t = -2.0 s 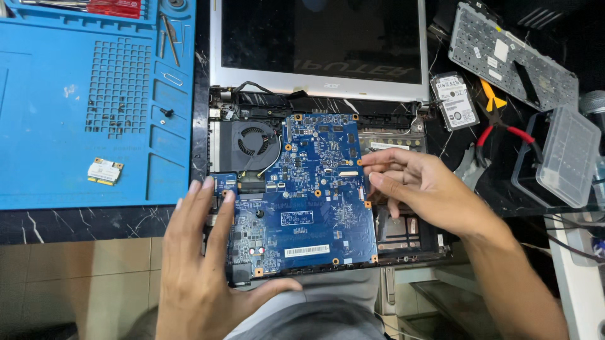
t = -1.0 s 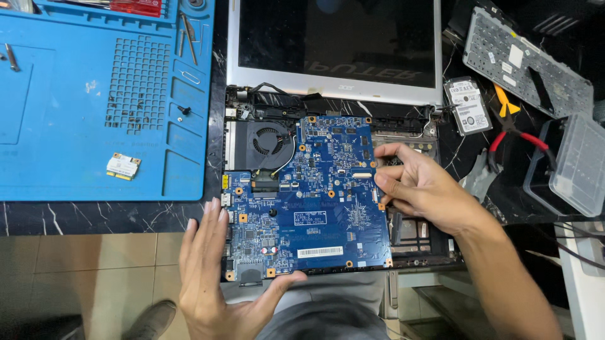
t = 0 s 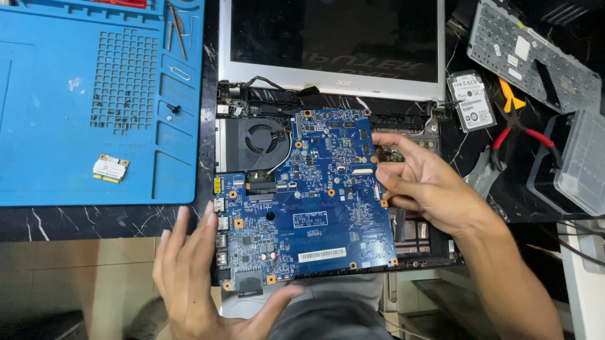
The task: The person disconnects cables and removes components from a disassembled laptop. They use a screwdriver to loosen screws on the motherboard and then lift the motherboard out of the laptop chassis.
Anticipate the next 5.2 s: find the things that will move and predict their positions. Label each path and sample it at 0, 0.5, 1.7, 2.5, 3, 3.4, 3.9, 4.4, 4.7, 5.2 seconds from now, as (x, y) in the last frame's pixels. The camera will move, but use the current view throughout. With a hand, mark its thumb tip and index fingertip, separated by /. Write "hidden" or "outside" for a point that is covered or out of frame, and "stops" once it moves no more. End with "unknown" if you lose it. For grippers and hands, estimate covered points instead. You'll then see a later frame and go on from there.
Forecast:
left hand: (304, 289)/(208, 220) (275, 177)/(279, 154) (247, 192)/(265, 163) (255, 169)/(280, 152) (271, 173)/(283, 180) (257, 183)/(283, 171) (258, 178)/(282, 168) (268, 165)/(284, 163) (261, 164)/(280, 162) (246, 166)/(272, 161)

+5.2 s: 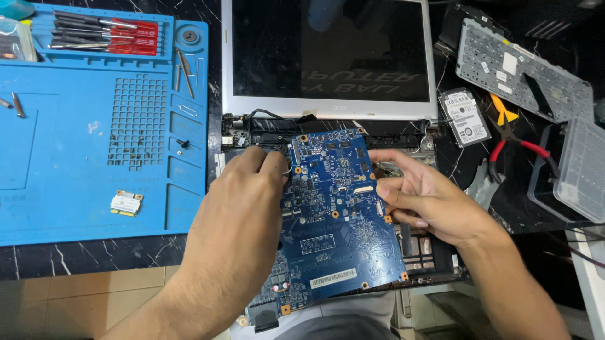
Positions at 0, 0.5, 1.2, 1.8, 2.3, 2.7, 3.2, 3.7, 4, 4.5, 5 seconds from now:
blue laptop motherboard with cooling fan: (322, 223) (320, 223) (325, 227) (323, 231) (327, 234) (332, 236) (337, 238) (338, 239) (333, 237) stops
black display cable: (280, 117) (280, 117) (280, 117) (281, 118) (277, 120) (265, 116) (257, 113) (269, 118) (275, 120) (285, 124) (294, 121)
left hand: (250, 198)/(275, 191) (250, 179)/(246, 144) (233, 161)/(283, 144) (249, 153)/(264, 154) (226, 161)/(265, 150) (225, 158)/(252, 154) (214, 142)/(235, 136) (239, 127)/(243, 108) (218, 124)/(250, 107) (242, 156)/(274, 151) (262, 154)/(274, 155)
right hand: (376, 195)/(358, 162) (374, 194)/(357, 164) (378, 200)/(362, 166) (377, 197)/(361, 170) (379, 200)/(363, 173) (380, 200)/(367, 176) (391, 203)/(377, 172) (403, 207)/(390, 176) (397, 205)/(385, 176) (390, 200)/(381, 174) (381, 195)/(377, 161)

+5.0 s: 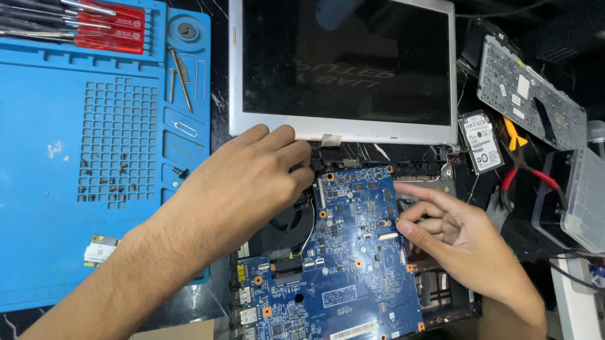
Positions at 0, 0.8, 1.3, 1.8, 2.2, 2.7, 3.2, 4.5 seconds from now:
left hand: (274, 182)/(289, 185) (268, 179)/(289, 181) (257, 185)/(291, 190) (271, 175)/(295, 187) (265, 173)/(295, 187) (319, 191)/(294, 180) (312, 183)/(296, 184) (263, 175)/(287, 193)
right hand: (402, 229)/(394, 187) (402, 214)/(387, 189) (398, 216)/(384, 191) stops

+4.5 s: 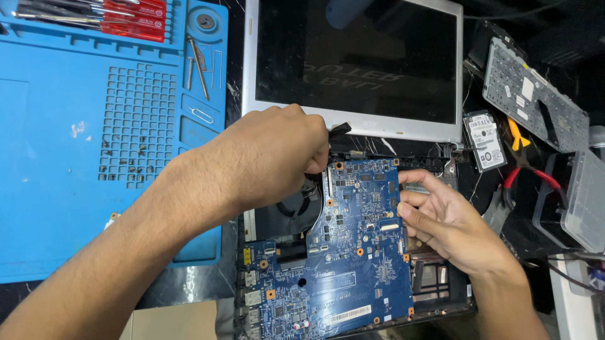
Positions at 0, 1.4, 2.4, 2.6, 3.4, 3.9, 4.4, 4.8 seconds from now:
black display cable: (331, 134) (331, 125) (323, 123) (323, 123) (325, 127) (321, 126) (319, 125) (312, 129)
left hand: (276, 163)/(298, 181) (304, 170)/(310, 182) (308, 170)/(312, 183) (308, 171)/(311, 184) (289, 164)/(309, 185) (291, 161)/(301, 184) (284, 160)/(297, 183) (279, 159)/(272, 155)

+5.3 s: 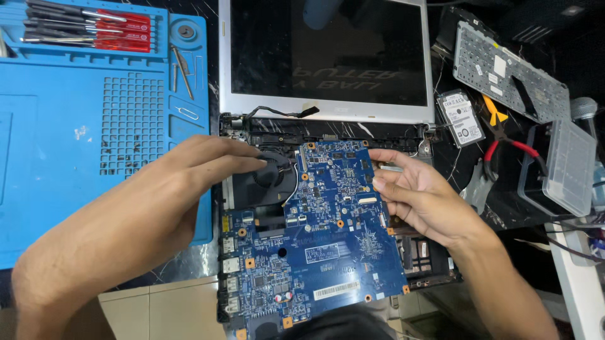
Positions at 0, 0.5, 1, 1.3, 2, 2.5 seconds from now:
left hand: (206, 191)/(266, 167) (223, 213)/(251, 161) (266, 228)/(278, 192) (281, 210)/(289, 201) (270, 180)/(286, 176) (236, 204)/(252, 189)

